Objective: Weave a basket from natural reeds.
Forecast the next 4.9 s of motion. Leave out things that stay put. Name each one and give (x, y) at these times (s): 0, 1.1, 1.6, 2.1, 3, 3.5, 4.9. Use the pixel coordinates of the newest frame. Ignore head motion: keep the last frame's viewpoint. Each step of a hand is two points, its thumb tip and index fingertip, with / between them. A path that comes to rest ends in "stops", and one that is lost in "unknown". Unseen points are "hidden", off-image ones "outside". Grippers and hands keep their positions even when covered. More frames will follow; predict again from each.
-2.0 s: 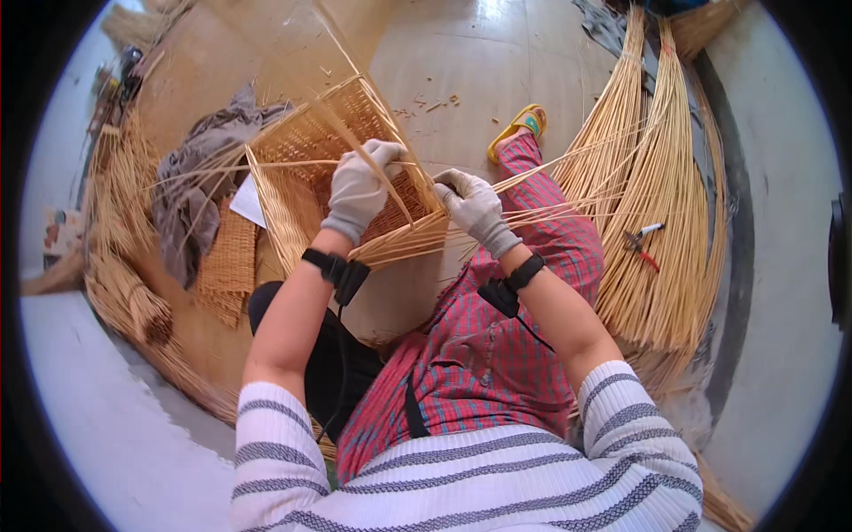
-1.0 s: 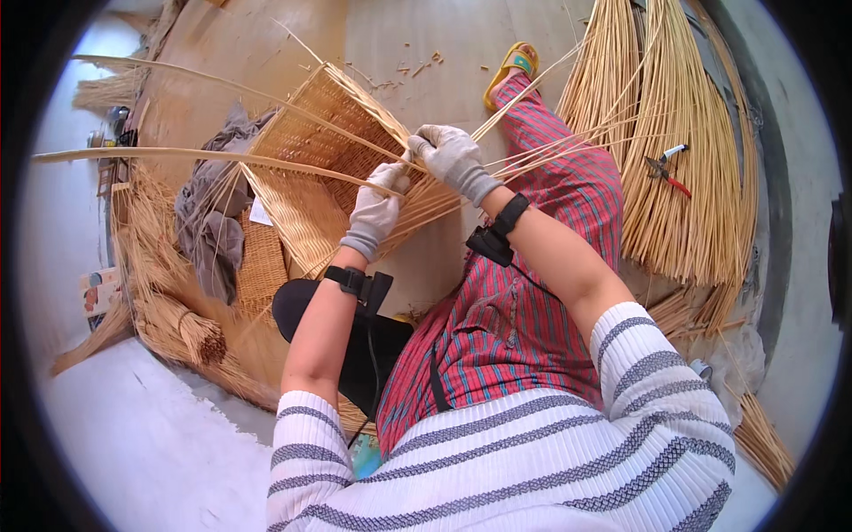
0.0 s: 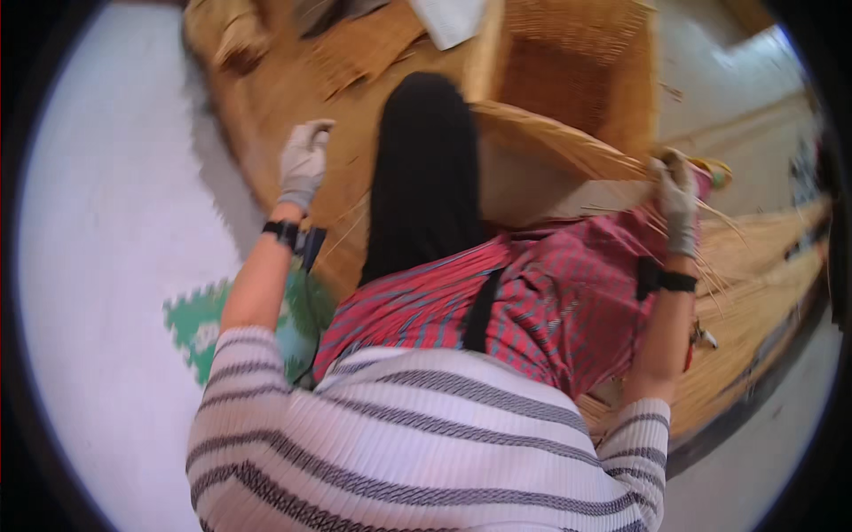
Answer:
square wicker basket: (566, 77) (598, 62) (584, 55) (576, 62) (576, 62) (579, 64) (570, 56)
long thick reed strand: hidden outside outside (634, 28) (762, 199) (733, 219) (734, 287)
left hand: (326, 132)/(331, 120) (627, 135)/(613, 138) (622, 116)/(612, 131) (602, 163)/(621, 151) (614, 169)/(623, 154) (603, 164)/(636, 166) (636, 187)/(634, 174)
right hand: (653, 162)/(653, 156) (621, 148)/(628, 152) (626, 137)/(633, 150) (635, 140)/(646, 151) (716, 188)/(719, 191) (697, 189)/(700, 193) (652, 40)/(653, 35)

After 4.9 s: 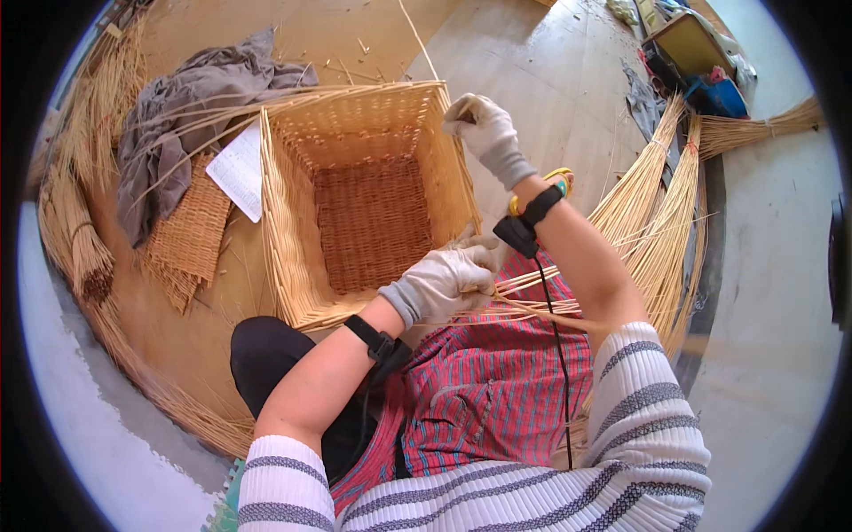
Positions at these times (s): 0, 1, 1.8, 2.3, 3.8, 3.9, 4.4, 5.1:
square wicker basket: (366, 206) (376, 202) (373, 194) (377, 193) (384, 202) (385, 203) (404, 226) (409, 286)
long thick reed strand: (626, 331) (611, 406) (597, 400) (605, 350) (659, 346) (629, 338) (494, 300) (399, 505)
long pale reed strand: hidden (578, 319) (583, 319) (617, 197) (411, 180) (356, 203) stops
left hand: (489, 305)/(480, 293) (480, 309)/(476, 300) (482, 301)/(481, 293) (482, 300)/(480, 293) (475, 294)/(478, 290) (470, 294)/(477, 289) (440, 316)/(476, 300) (444, 395)/(453, 388)
right hand: (445, 119)/(444, 111) (462, 170)/(460, 155) (469, 171)/(467, 158) (512, 122)/(503, 113) (442, 176)/(438, 147) (476, 188)/(477, 159) (502, 320)/(509, 310) (473, 371)/(473, 361)

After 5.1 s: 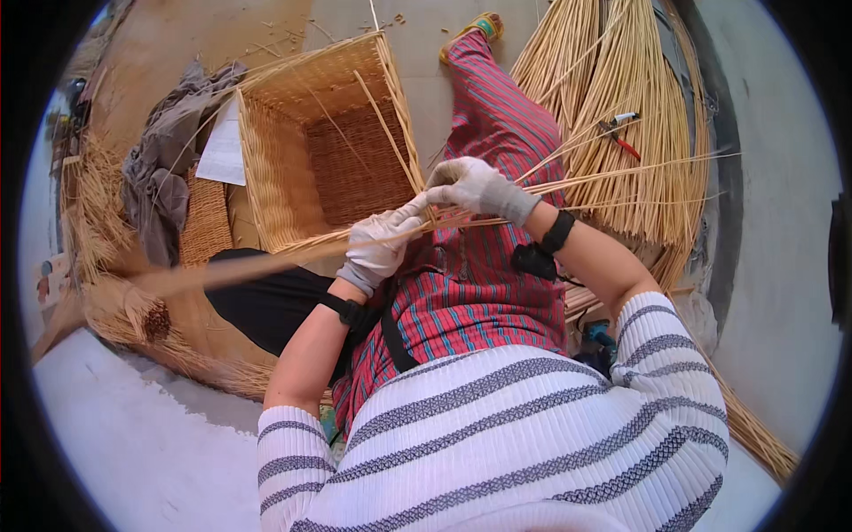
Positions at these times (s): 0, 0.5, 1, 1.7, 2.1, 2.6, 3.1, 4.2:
long thick reed strand: (253, 266) (231, 236) stops
long pale reed strand: (386, 130) (383, 124) (380, 124) (394, 135) (395, 139) (395, 139) (397, 152) hidden
left hand: (412, 233)/(417, 223) (411, 229)/(423, 209) (412, 229)/(422, 214) (411, 231)/(417, 222) (405, 231)/(419, 218) (411, 230)/(423, 220) (414, 227)/(429, 212) (410, 210)/(416, 197)
right hand: (433, 200)/(433, 192) (423, 153)/(403, 146) (426, 167)/(411, 162) (422, 156)/(409, 145) (429, 187)/(426, 170) (443, 192)/(447, 186) (410, 176)/(406, 165) (418, 174)/(416, 168)

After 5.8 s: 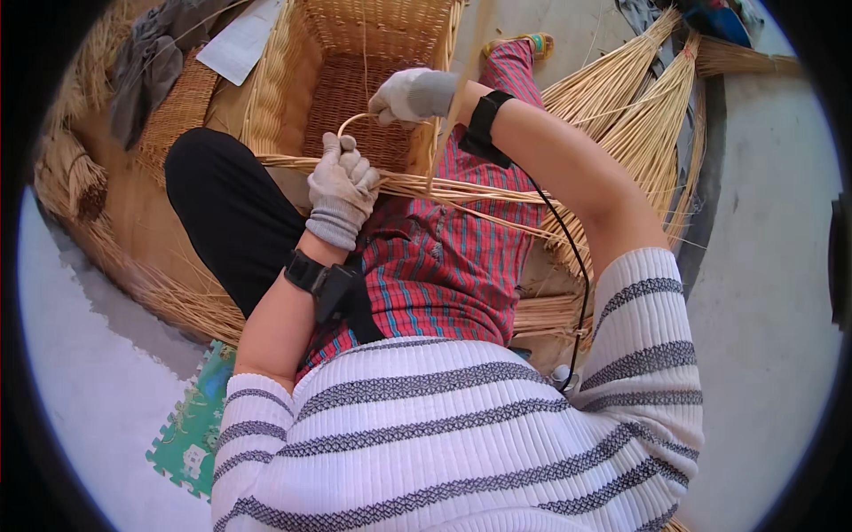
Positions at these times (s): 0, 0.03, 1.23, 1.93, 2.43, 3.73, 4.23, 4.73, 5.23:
square wicker basket: (353, 86) (353, 86) (362, 75) (365, 72) (371, 76) (370, 79) (360, 85) stops
long thick reed strand: (463, 80) (463, 80) (463, 80) (463, 80) (463, 80) (463, 80) (292, 65) (363, 69) (308, 81)
long pale reed strand: (357, 117) (356, 117) (359, 117) (373, 115) (428, 118) (477, 103) (466, 102) stops
left hand: (322, 133)/(349, 138) (322, 134)/(350, 136) (318, 146)/(335, 123) (332, 135)/(351, 121) (376, 146)/(382, 128) (419, 178)/(439, 159) (399, 191)/(414, 185) (417, 194)/(416, 179) (424, 197)/(413, 181)
right hand: (383, 123)/(376, 117) (384, 124)/(378, 119) (376, 121)/(369, 119) (383, 112)/(378, 103) (466, 129)/(457, 122) (504, 92)/(499, 76) (423, 165)/(436, 155) (464, 178)/(461, 178) (488, 191)/(472, 203)

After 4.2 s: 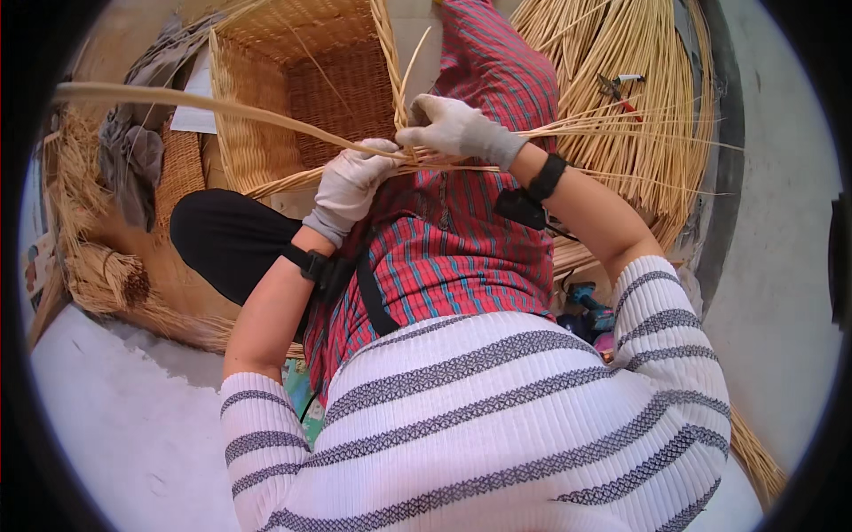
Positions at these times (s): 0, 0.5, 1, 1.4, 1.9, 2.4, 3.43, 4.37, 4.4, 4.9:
square wicker basket: (309, 90) (312, 91) (309, 93) (309, 89) (305, 80) (305, 81) (303, 80) (303, 77) (302, 76) (296, 74)
long thick reed strand: (233, 109) (290, 85) (245, 120) (231, 144) (101, 139) stops
long pale reed strand: (411, 66) (411, 66) (411, 66) (406, 57) (386, 23) (393, 31) (407, 45) stops
thin reed strand: hidden hidden hidden hidden hidden hidden (510, 66) (524, 30) (503, 5) (567, 40)
left hand: (390, 171)/(400, 160) (408, 168)/(401, 154) (415, 169)/(399, 157) (415, 169)/(404, 154) (417, 173)/(410, 132) (412, 171)/(410, 126) (406, 157)/(409, 121) (405, 91)/(403, 73) (408, 93)/(405, 71) (415, 97)/(417, 82)
right hand: (404, 137)/(417, 121) (445, 135)/(445, 136) (477, 139)/(467, 156) (391, 97)/(407, 105) (407, 78)/(386, 55) (414, 74)/(394, 50) (413, 69)/(427, 58) (389, 76)/(376, 62) (360, 76)/(350, 66) (417, 80)/(420, 72)

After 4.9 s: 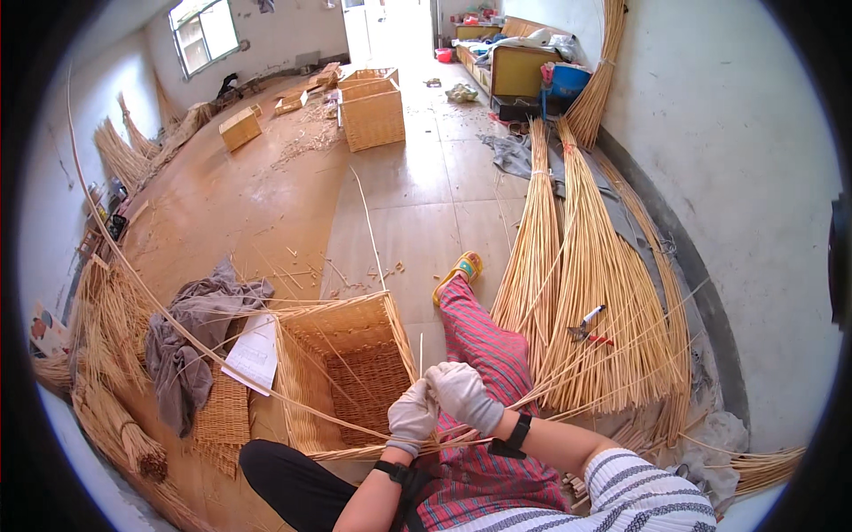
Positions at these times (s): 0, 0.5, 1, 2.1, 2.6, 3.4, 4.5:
thin reed strand: (526, 326) (507, 346) (504, 346) hidden hidden hidden hidden
left hand: (431, 396)/(432, 385) (409, 393)/(410, 390) (409, 396)/(409, 396) (416, 388)/(412, 386) (419, 392)/(417, 392) (419, 441)/(428, 436) (431, 406)/(417, 394)
right hand: (431, 384)/(432, 378) (422, 387)/(426, 371) (413, 403)/(411, 382) (431, 408)/(425, 392) (427, 449)/(437, 426) (440, 426)/(438, 415) (437, 394)/(438, 386)

